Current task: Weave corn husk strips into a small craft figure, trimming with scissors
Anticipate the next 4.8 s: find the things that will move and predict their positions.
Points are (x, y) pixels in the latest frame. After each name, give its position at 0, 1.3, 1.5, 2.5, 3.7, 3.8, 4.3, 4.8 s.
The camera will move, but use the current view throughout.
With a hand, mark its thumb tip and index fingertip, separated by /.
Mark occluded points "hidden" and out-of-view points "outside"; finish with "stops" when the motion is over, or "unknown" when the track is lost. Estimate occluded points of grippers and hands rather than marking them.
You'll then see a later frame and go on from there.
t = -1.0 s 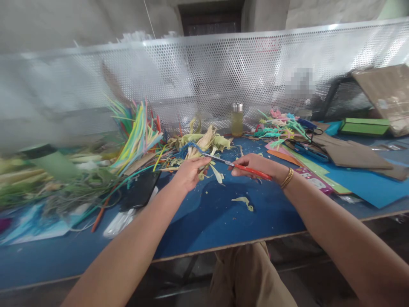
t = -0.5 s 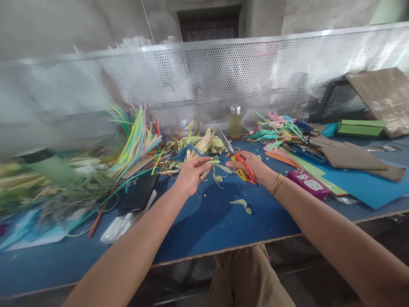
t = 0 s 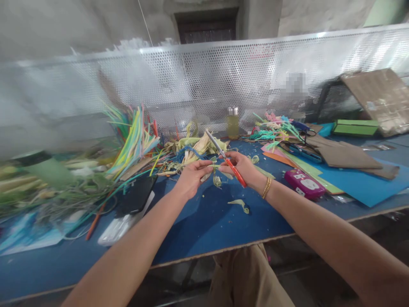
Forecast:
red and yellow handled scissors: (228, 161) (241, 161) (246, 162) (236, 177) (230, 168) (232, 173) (235, 196) (235, 196)
pale corn husk strip piece: (212, 168) (204, 165) (203, 166) (209, 171) (188, 163) (189, 163) (199, 163) (199, 159)
left hand: (216, 169)/(212, 164) (213, 166)/(206, 166) (212, 165)/(205, 163) (216, 171)/(212, 169) (196, 156)/(193, 159) (197, 157)/(193, 159) (203, 163)/(200, 162) (202, 163)/(198, 163)
right hand: (216, 171)/(220, 160) (224, 162)/(228, 153) (228, 161)/(232, 151) (220, 168)/(224, 157) (232, 165)/(237, 158) (234, 169)/(239, 160) (223, 165)/(226, 163) (200, 157)/(206, 158)

